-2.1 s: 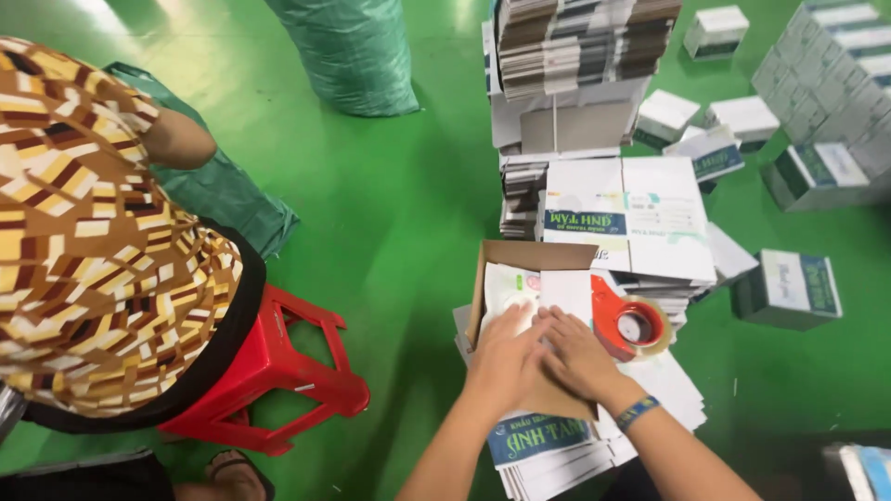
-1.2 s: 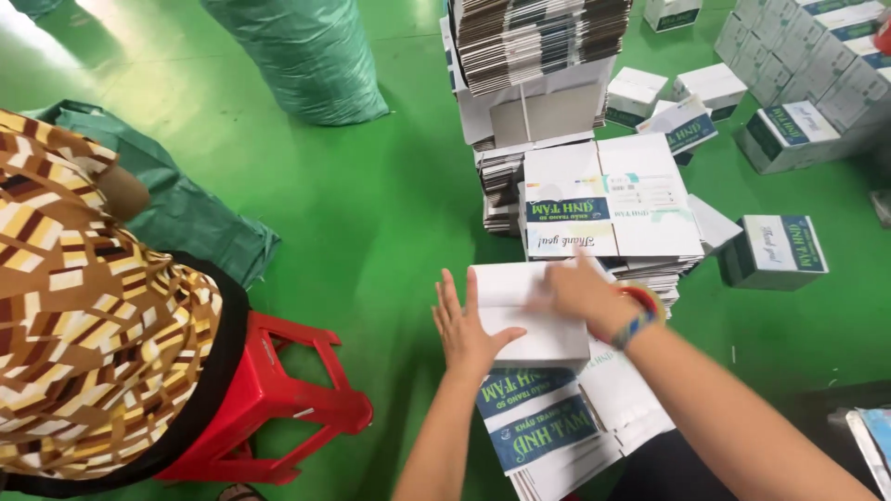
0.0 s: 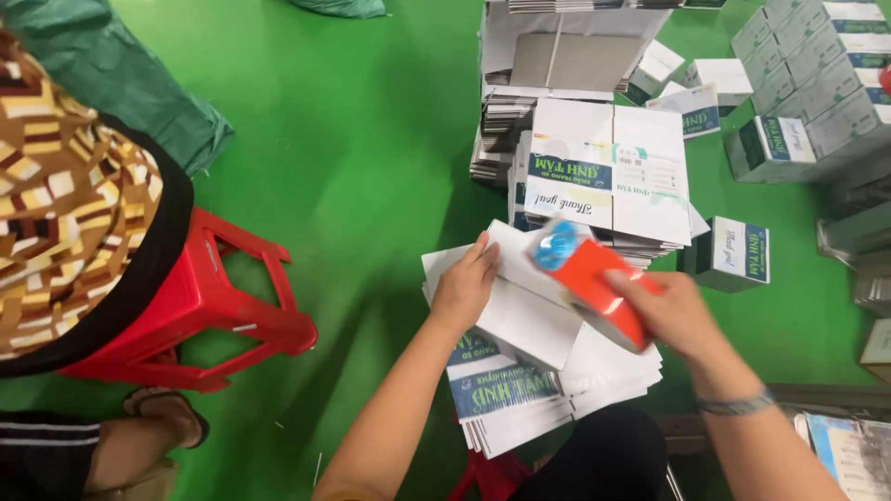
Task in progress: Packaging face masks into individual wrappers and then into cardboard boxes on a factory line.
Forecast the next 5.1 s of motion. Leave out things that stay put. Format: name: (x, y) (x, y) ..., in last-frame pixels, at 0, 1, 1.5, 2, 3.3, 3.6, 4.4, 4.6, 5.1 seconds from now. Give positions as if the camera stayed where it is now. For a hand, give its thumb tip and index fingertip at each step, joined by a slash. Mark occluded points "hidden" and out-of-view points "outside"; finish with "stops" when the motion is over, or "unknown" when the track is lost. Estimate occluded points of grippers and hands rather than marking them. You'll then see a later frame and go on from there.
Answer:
white printed cardboard box: (529, 299) (503, 310) (503, 310) (509, 301) (521, 294) (520, 291) (500, 292) (482, 374) (829, 20)
orange tape dispenser: (596, 283) (564, 298) (558, 310) (542, 307) (617, 373) (623, 315) (606, 350) stops
left hand: (495, 266)/(497, 250) (510, 251)/(515, 271) (448, 234)/(448, 251) (464, 253)/(458, 267) (491, 258)/(483, 221) (494, 261)/(493, 231) (459, 281)/(471, 281) (487, 271)/(503, 271) (636, 189)/(626, 162)
right hand: (613, 279)/(616, 306) (582, 289)/(582, 305) (559, 296)/(593, 325) (530, 282)/(587, 317) (612, 331)/(622, 361) (616, 308)/(640, 334) (564, 313)/(571, 294) (553, 407)/(550, 374) outside

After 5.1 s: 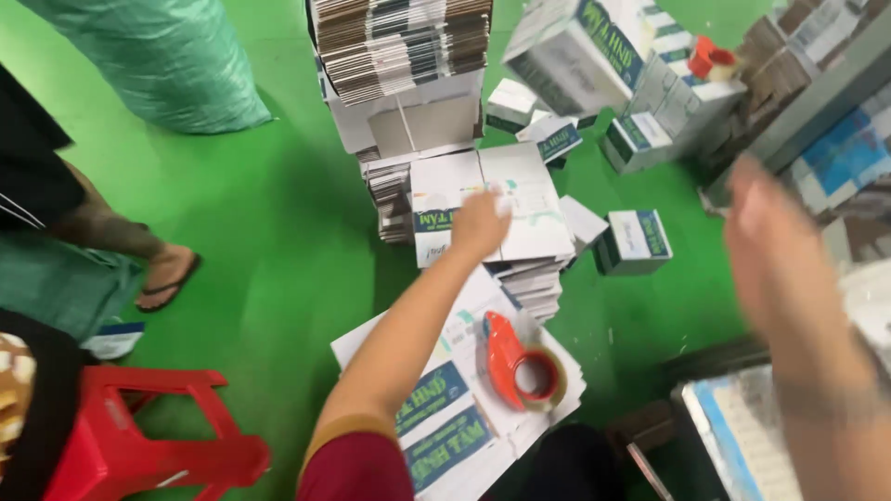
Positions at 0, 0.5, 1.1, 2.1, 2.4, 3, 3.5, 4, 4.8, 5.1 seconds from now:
white printed cardboard box: (578, 50) (532, 53) stops
orange tape dispenser: (523, 367) (523, 367) (523, 367) (523, 367) (523, 367) (523, 367) (523, 367) (523, 367) (540, 367) (582, 349)
white printed cardboard box: (490, 203) (494, 189) (425, 397) (417, 364) (432, 360) (432, 374) (439, 389) (429, 371) stops
left hand: (509, 215)/(494, 193) (500, 231)/(489, 218) (422, 389)/(418, 383) (324, 408)/(307, 368) (392, 433)/(402, 392) (418, 465)/(437, 428) (409, 472)/(409, 420) (400, 375)/(341, 321) (370, 364)/(356, 335) (371, 353)/(361, 326)
right hand: (752, 206)/(725, 173) (733, 424)/(722, 409) (508, 465)/(476, 436) (474, 345)/(473, 308) (435, 346)/(459, 320) (423, 325)/(431, 262) (442, 387)/(452, 345) (456, 387)/(478, 329) (521, 392)/(531, 374) (614, 335)/(601, 334)

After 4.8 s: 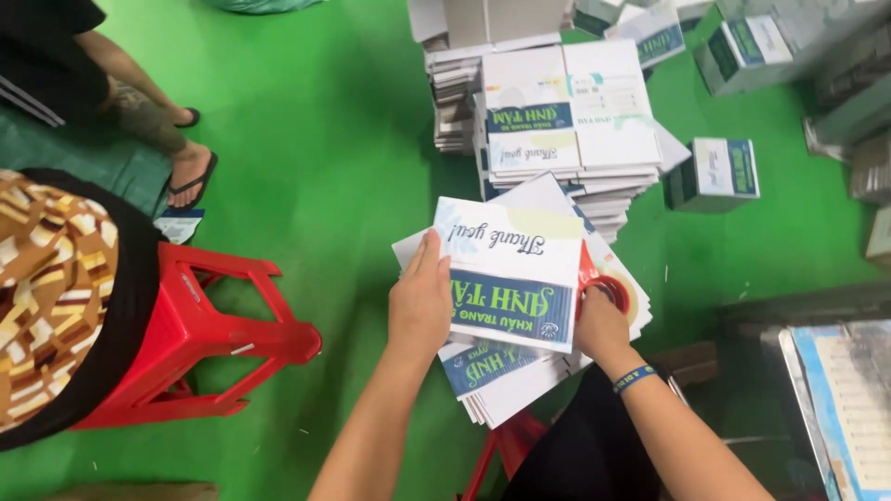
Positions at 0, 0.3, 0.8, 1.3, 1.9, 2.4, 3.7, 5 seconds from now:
orange tape dispenser: (604, 288) (672, 270) (566, 261) (574, 267) (538, 277) (517, 277) (703, 310) (601, 271)
white printed cardboard box: (507, 274) (505, 274) (486, 290) (476, 291) (476, 291) (476, 291) (503, 282) (510, 274)
left hand: (443, 260)/(429, 230) (443, 250)/(433, 222) (437, 255)/(421, 222) (475, 231)/(491, 245) (397, 222)/(400, 242) (399, 227)/(404, 245) (445, 250)/(424, 205) (483, 270)/(480, 227)
right hand: (578, 310)/(590, 294) (711, 260)/(690, 259) (585, 251)/(589, 258) (606, 262)/(597, 259) (542, 256)/(581, 264) (511, 259)/(562, 265) (712, 312)/(726, 313) (501, 270)/(499, 220)

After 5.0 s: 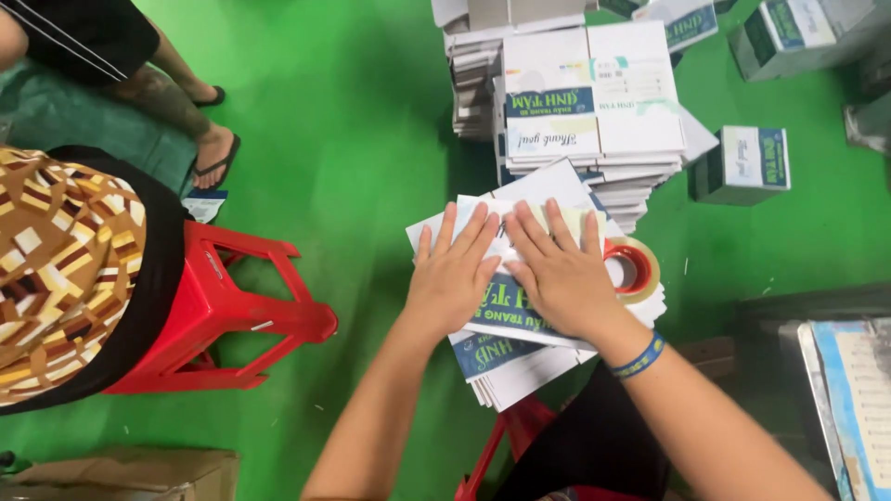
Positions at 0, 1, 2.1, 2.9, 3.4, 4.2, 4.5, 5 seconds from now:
white printed cardboard box: (522, 271) (503, 314) (467, 276) hidden hidden hidden hidden (532, 286)
left hand: (495, 267)/(493, 222) (414, 287)/(408, 245) (537, 361)/(523, 338) outside/(872, 499) outside outside outside outside
right hand: (513, 267)/(512, 216) (637, 275)/(593, 220) (628, 321)/(644, 275) outside outside outside outside outside

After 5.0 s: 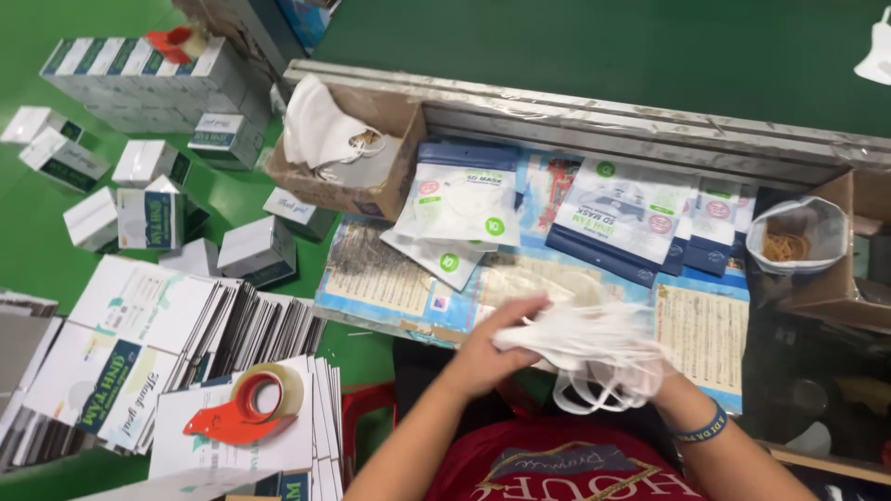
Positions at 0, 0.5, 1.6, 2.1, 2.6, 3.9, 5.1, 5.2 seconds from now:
stack of white face masks: (592, 348) (578, 363) (610, 330) (572, 314) (526, 300) (616, 350) hidden hidden
white and blue mask pouch: (617, 218) (609, 220) hidden (622, 256) (623, 309) (622, 343) (592, 353) (590, 354)
left hand: (543, 363)/(547, 313) (565, 344)/(566, 290) (588, 314)/(601, 297) (564, 300)/(563, 277) (502, 293)/(512, 263) (593, 363)/(610, 344) (548, 370)/(549, 346) (553, 370)/(555, 353)
right hand: (584, 349)/(571, 331) (596, 285)/(597, 273) unknown

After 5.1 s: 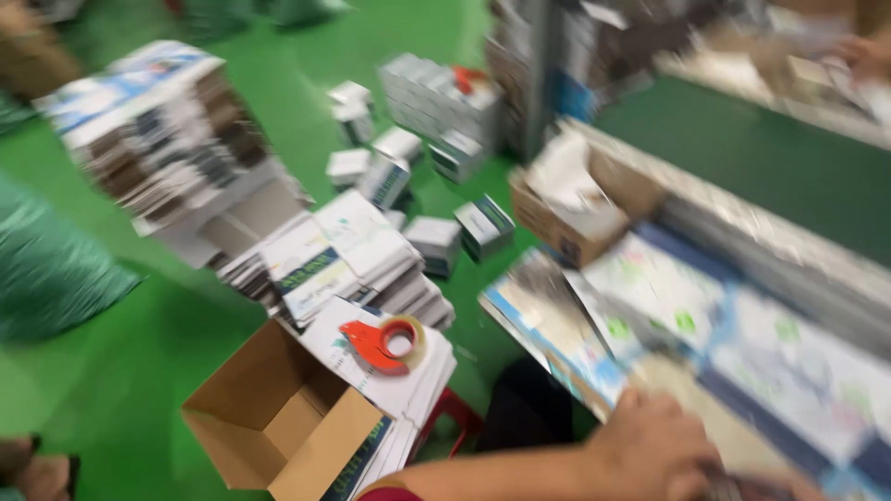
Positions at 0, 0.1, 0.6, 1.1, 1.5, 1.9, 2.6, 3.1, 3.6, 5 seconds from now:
white and blue mask pouch: outside outside outside (699, 319) (677, 287) (704, 285) stops
white and blue mask pouch: (787, 369) (787, 369) (787, 369) (787, 369) (787, 369) (787, 369) (787, 369) (787, 369) (787, 369) (846, 397)
left hand: (691, 485)/(705, 463) (703, 484)/(715, 469) outside/(704, 489) (707, 277)/(708, 237) (664, 342)/(680, 300) (687, 354)/(706, 323) outside (732, 498)/(765, 417) outside/(759, 473) outside/(794, 500)
right hand: (790, 480)/(784, 463) outside/(755, 483) outside (794, 305)/(779, 324) (735, 334)/(783, 314) outside outside outside/(772, 453) outside/(770, 492) (829, 431)/(810, 400)

